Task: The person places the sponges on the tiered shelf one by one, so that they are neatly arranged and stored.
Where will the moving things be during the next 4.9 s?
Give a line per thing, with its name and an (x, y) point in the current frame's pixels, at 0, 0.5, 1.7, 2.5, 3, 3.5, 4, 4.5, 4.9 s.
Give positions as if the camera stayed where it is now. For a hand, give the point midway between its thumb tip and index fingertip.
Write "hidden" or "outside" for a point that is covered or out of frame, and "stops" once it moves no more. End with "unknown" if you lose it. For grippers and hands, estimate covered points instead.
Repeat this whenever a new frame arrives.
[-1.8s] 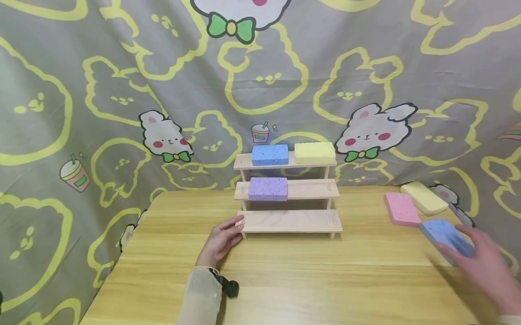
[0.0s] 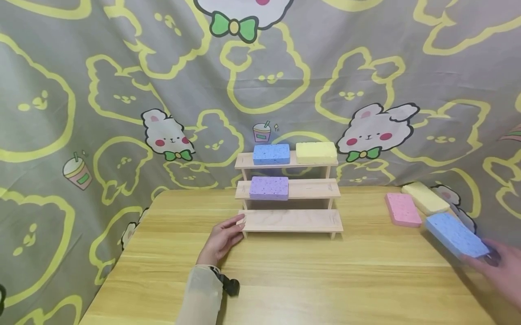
blue sponge: (457, 236) (424, 223) (375, 205) (349, 200) (336, 195) (328, 190) (321, 188) (316, 186) (314, 185)
right hand: (478, 247) (445, 234) (394, 209) (369, 203) (356, 197) (346, 193) (338, 190) (333, 185) (331, 183)

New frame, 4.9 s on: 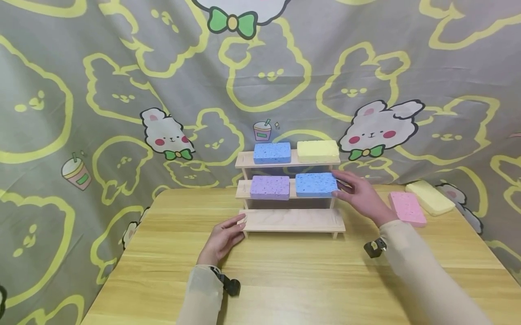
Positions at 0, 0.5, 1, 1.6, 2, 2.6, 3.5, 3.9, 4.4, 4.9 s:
pink sponge: (408, 208) (408, 208) (408, 208) (408, 208) (407, 208) (406, 207) (408, 207) (405, 206) (400, 208) (396, 210)
right hand: (333, 182) (338, 184) (368, 188) (409, 201) (421, 211) (416, 219) (425, 215) (422, 212) (419, 214) (416, 214)

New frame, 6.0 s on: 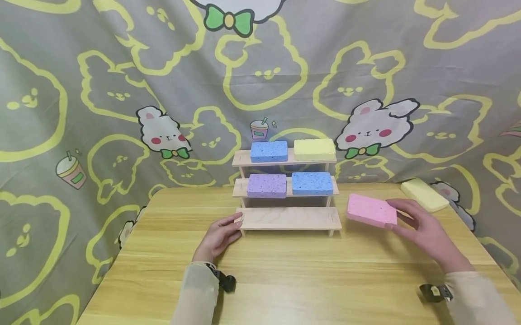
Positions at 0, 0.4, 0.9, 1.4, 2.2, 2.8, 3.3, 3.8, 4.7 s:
pink sponge: (372, 210) (362, 215) (354, 216) (343, 219) (325, 219) (313, 217) (304, 217) (294, 217) (275, 217)
right hand: (391, 215) (379, 219) (370, 220) (359, 221) (341, 220) (328, 219) (317, 220) (308, 220) (288, 218)

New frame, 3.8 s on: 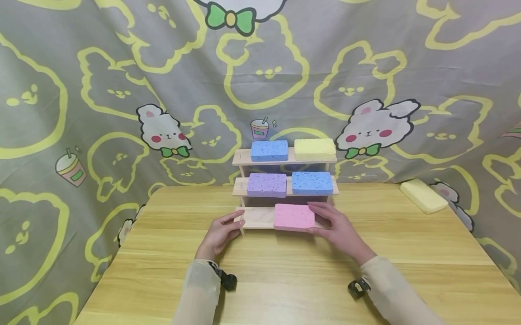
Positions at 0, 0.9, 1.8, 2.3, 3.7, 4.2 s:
pink sponge: (294, 217) (275, 216) (267, 216) stops
right hand: (308, 219) (288, 218) (286, 218) (299, 221) (333, 213) (350, 211)

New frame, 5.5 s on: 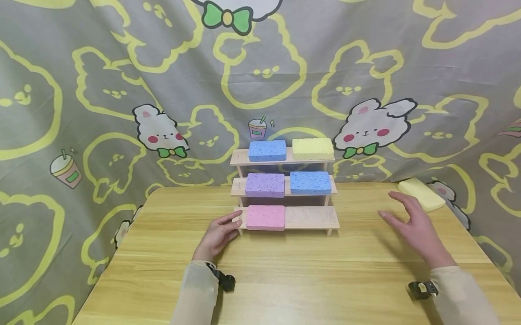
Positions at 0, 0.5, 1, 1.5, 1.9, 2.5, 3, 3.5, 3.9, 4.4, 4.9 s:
yellow sponge: (422, 194) (422, 194) (422, 194) (422, 194) (420, 194) (418, 193) (420, 196) (415, 200) (408, 201) (400, 206) (395, 208)
right hand: (389, 202) (403, 201) (415, 202) (429, 197) (432, 196) (433, 196) (435, 197) (433, 203) (427, 205) (419, 208) (415, 211)

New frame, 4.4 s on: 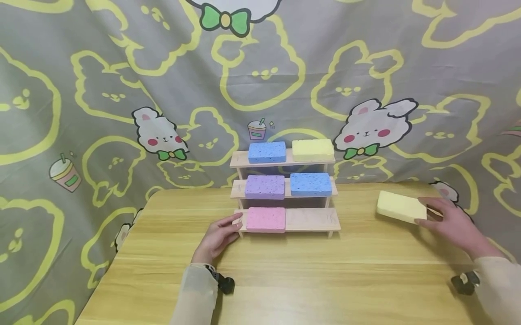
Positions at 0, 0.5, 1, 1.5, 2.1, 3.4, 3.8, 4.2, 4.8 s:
yellow sponge: (401, 208) (397, 209) (395, 211) (391, 210) (383, 215) (359, 217) (353, 217) (345, 219) (332, 218)
right hand: (421, 210) (417, 212) (414, 213) (410, 213) (402, 217) (379, 221) (371, 221) (363, 222) (349, 220)

